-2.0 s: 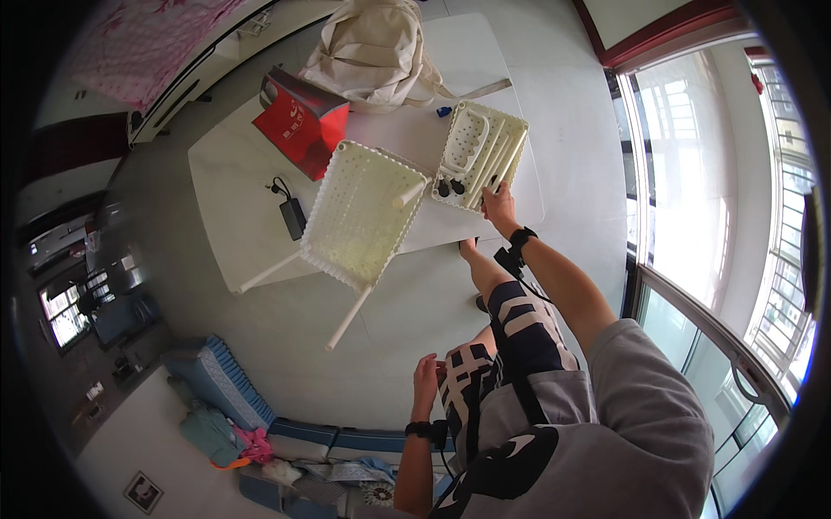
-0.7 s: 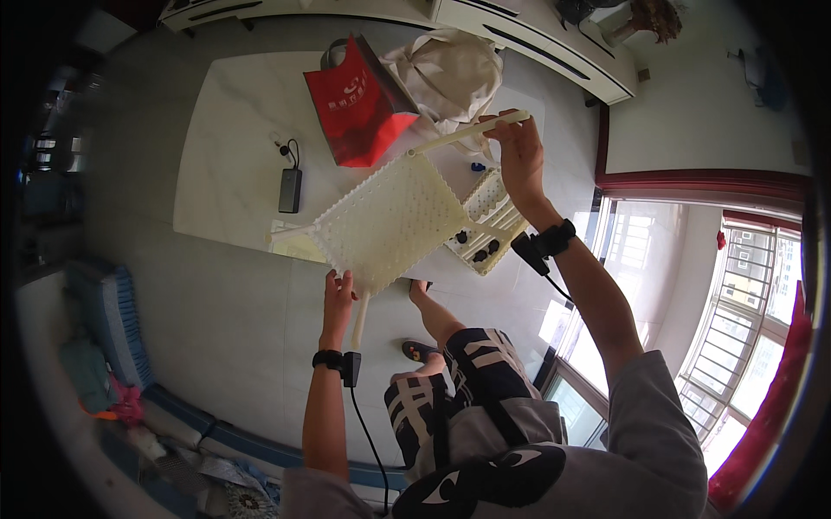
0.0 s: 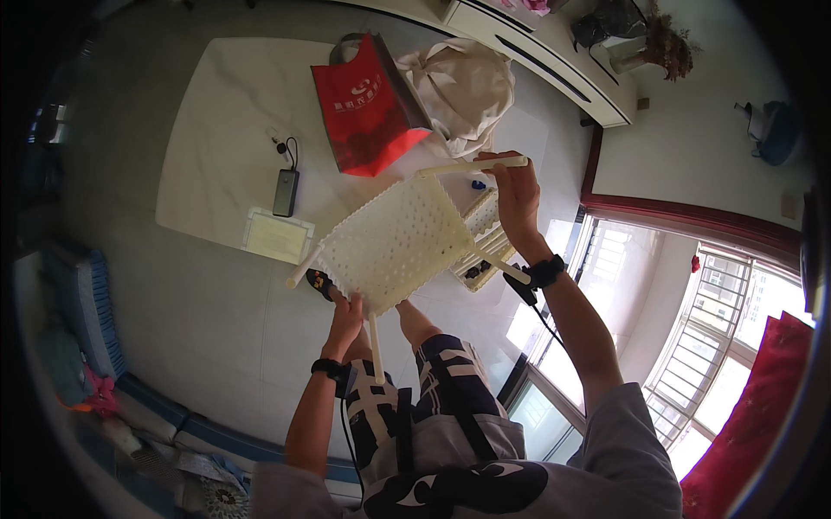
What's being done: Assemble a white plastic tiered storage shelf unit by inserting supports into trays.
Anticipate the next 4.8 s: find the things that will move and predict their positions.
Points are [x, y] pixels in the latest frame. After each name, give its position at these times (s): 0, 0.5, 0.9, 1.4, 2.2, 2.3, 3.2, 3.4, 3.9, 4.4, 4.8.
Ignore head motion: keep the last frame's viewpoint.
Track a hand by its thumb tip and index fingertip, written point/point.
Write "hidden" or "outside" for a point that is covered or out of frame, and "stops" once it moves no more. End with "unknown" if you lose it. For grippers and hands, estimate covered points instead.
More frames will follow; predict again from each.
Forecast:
white plastic shelf frame: [395, 243] [395, 247] [389, 246] [375, 235] [378, 233] [380, 226] [383, 225] [382, 221] [382, 210] stops
white support rod: [473, 166] [473, 174] [434, 171] [418, 153] [430, 151] [435, 144] [433, 139] [428, 136] [440, 135] stops
perforated tray holding parts: [484, 243] [484, 243] [484, 243] [484, 243] [484, 243] [484, 243] [484, 243] [476, 227] [474, 227] [492, 251] [495, 266]
left hand: [358, 296]/[357, 291] [357, 297]/[352, 294] [349, 297]/[338, 289] [346, 288]/[342, 284] [351, 291]/[351, 300] [350, 286]/[351, 295] [350, 284]/[351, 289] [347, 281]/[347, 287] [345, 285]/[356, 292] [418, 285]/[413, 291] [422, 244]/[422, 255]
right hand: [497, 166]/[496, 159] [500, 174]/[500, 165] [441, 179]/[436, 163] [506, 174]/[505, 162] [456, 237]/[456, 226] [460, 232]/[463, 220] [484, 244]/[496, 234] [485, 258]/[494, 258] [487, 263]/[485, 263] [500, 289]/[497, 293] [496, 300]/[490, 303]

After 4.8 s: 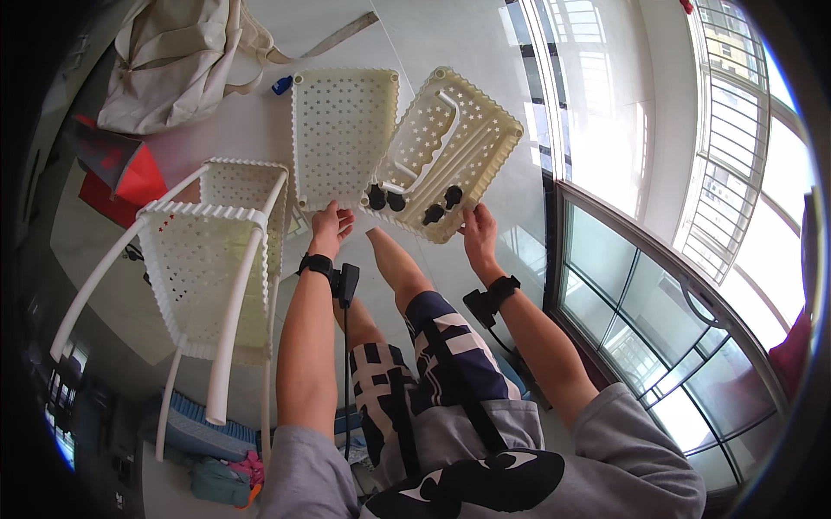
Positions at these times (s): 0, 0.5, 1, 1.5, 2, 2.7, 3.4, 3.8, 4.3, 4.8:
perforated tray holding parts: [441, 156] [408, 111] [376, 106] stops
empty white perforated tray: [343, 139] [384, 254] [404, 267] [514, 311] [372, 468] [244, 420] [228, 448] [220, 433] [205, 421] [221, 441]
left hand: [335, 199]/[346, 209] [360, 305]/[365, 316] [372, 318]/[376, 324] [417, 340]/[415, 340] outside/[261, 511] [291, 465]/[251, 452] [265, 493]/[234, 472] [245, 484]/[230, 455] [248, 465]/[239, 440] [266, 466]/[259, 450]
right hand: [467, 206]/[463, 212] [445, 157]/[446, 162] [405, 157]/[416, 151] [621, 268]/[616, 233] [539, 431]/[574, 377] [194, 403]/[171, 360] [214, 449]/[196, 389] [203, 424]/[206, 360] [191, 415]/[192, 333] [218, 478]/[224, 381]

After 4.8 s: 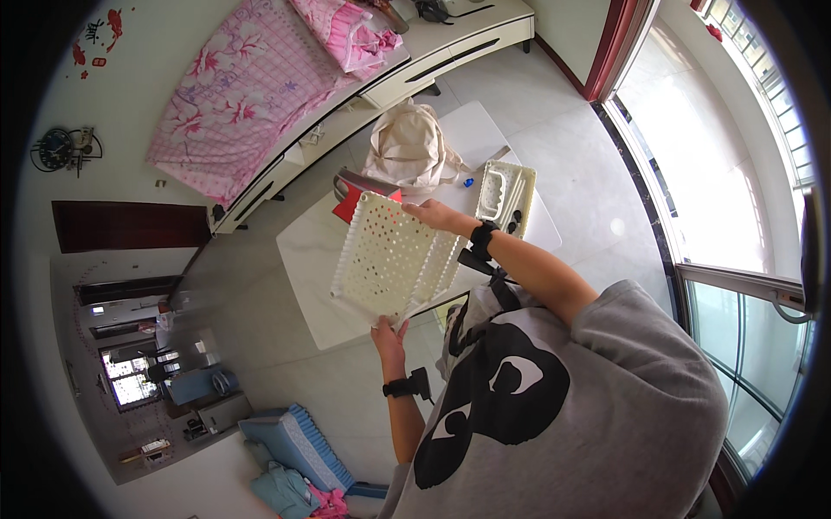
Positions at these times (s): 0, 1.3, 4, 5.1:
white plastic shelf frame: [436, 266] hidden [421, 303] [391, 311]
empty white perforated tray: [386, 257] [398, 259] [418, 269] [394, 276]
left hand: [383, 315]/[384, 312] [387, 317]/[399, 317] [391, 297]/[379, 288] [376, 292]/[374, 282]
right hand: [402, 205]/[412, 216] [424, 223]/[428, 227] [387, 302]/[375, 297] [370, 290]/[357, 285]

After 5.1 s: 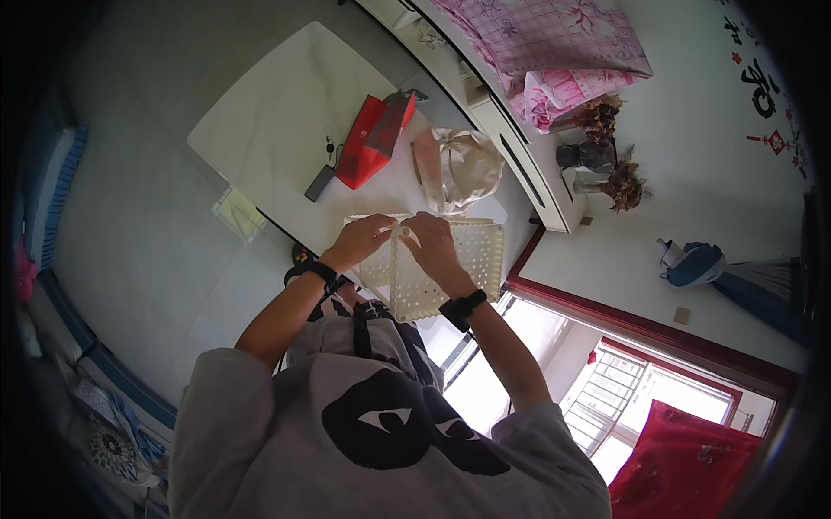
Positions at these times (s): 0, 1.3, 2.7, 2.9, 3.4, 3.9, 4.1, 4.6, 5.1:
white plastic shelf frame: [373, 262] [434, 257] [446, 269] [441, 269] [437, 269] stops
left hand: [385, 233]/[391, 222] [392, 234]/[378, 221] [421, 217]/[417, 201] [412, 213]/[404, 203] [426, 214]/[417, 204] [426, 202]/[404, 210] [424, 199]/[405, 206] [427, 195]/[414, 202] [415, 196]/[409, 207]
right hand: [408, 240]/[408, 222] [494, 198]/[478, 192] [509, 236]/[491, 227] [509, 241]/[492, 233] [500, 235]/[482, 234] [492, 240]/[483, 241] [490, 241]/[482, 240] [507, 249]/[490, 255] [495, 252]/[486, 253]

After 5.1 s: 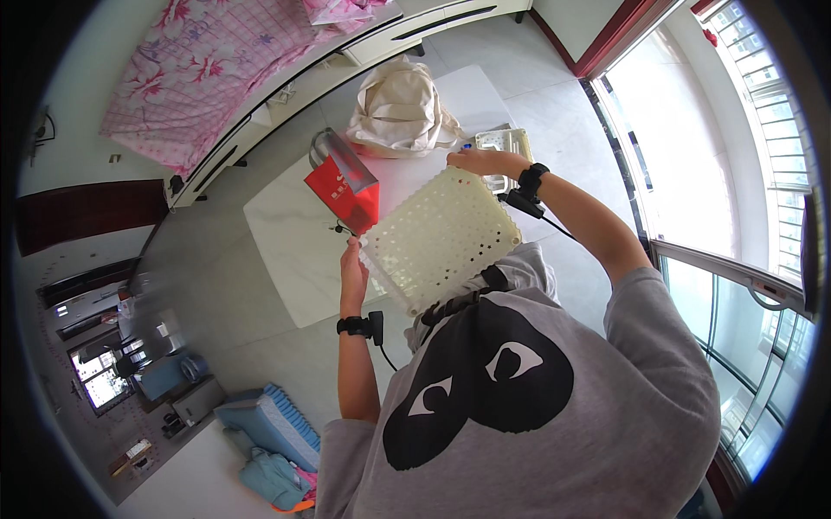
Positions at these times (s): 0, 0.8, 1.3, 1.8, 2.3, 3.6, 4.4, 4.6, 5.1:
white plastic shelf frame: [428, 247] [428, 241] [453, 225] [471, 202] [475, 203] [478, 197] [480, 195] [479, 191] [457, 154]
empty white perforated tray: [441, 237] [436, 233] [441, 229] [450, 237] [453, 230] [461, 225] [460, 222] [449, 227] [432, 181]
left hand: [350, 239]/[366, 238] [348, 239]/[364, 234] [398, 215]/[384, 199] [438, 186]/[433, 173] [438, 187]/[435, 173] [449, 182]/[448, 168] [452, 178]/[451, 165] [442, 183]/[443, 168] [409, 153]/[395, 131]
right hand: [453, 165]/[455, 170] [444, 154]/[450, 162] [439, 175]/[437, 159] [439, 196]/[422, 183] [449, 185]/[440, 181] [455, 183]/[448, 175] [458, 179]/[452, 172] [461, 171]/[450, 158] [498, 181]/[500, 177]

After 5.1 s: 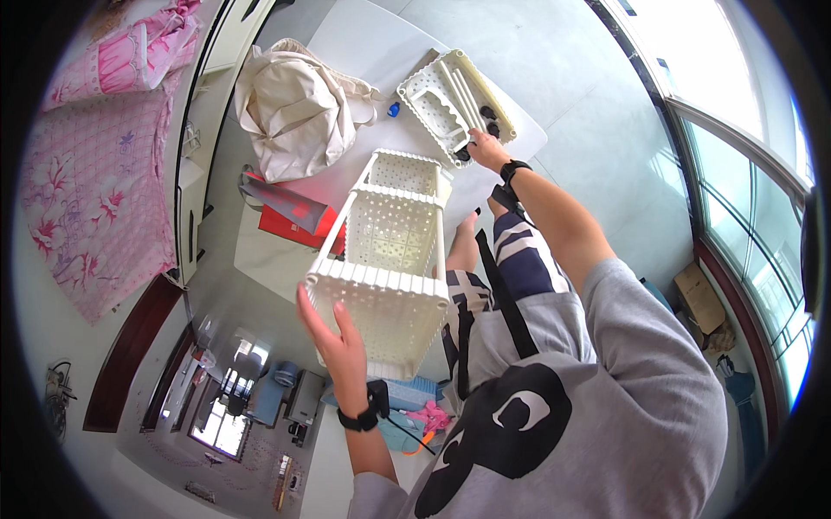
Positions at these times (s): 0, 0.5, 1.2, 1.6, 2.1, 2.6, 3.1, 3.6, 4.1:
white plastic shelf frame: [390, 247] [381, 244] [383, 248] [385, 245] [385, 244] [385, 243] [383, 246] [405, 292] [409, 326]
empty white perforated tray: [379, 318] [374, 323] [388, 319] [387, 319] [384, 316] [377, 314] [367, 310] [357, 312] [372, 328]
pair of white support rods: [464, 99] [464, 99] [462, 88] [461, 96] [454, 105] [470, 95] [527, 129] [530, 174] [604, 276]
left hand: [337, 308]/[306, 289] [393, 339]/[344, 321] [400, 330]/[350, 323] [403, 332]/[352, 326] [403, 330]/[351, 323] [401, 327]/[350, 319] [400, 328]/[349, 322] [430, 366]/[403, 355] [413, 375]/[408, 375]
right hand: [466, 144]/[467, 133] [467, 129]/[475, 121] [476, 121]/[481, 112] [472, 132]/[477, 120] [473, 131]/[478, 122] [476, 132]/[483, 125] [523, 159]/[526, 161] [520, 205]/[522, 193] [595, 291]/[596, 287]

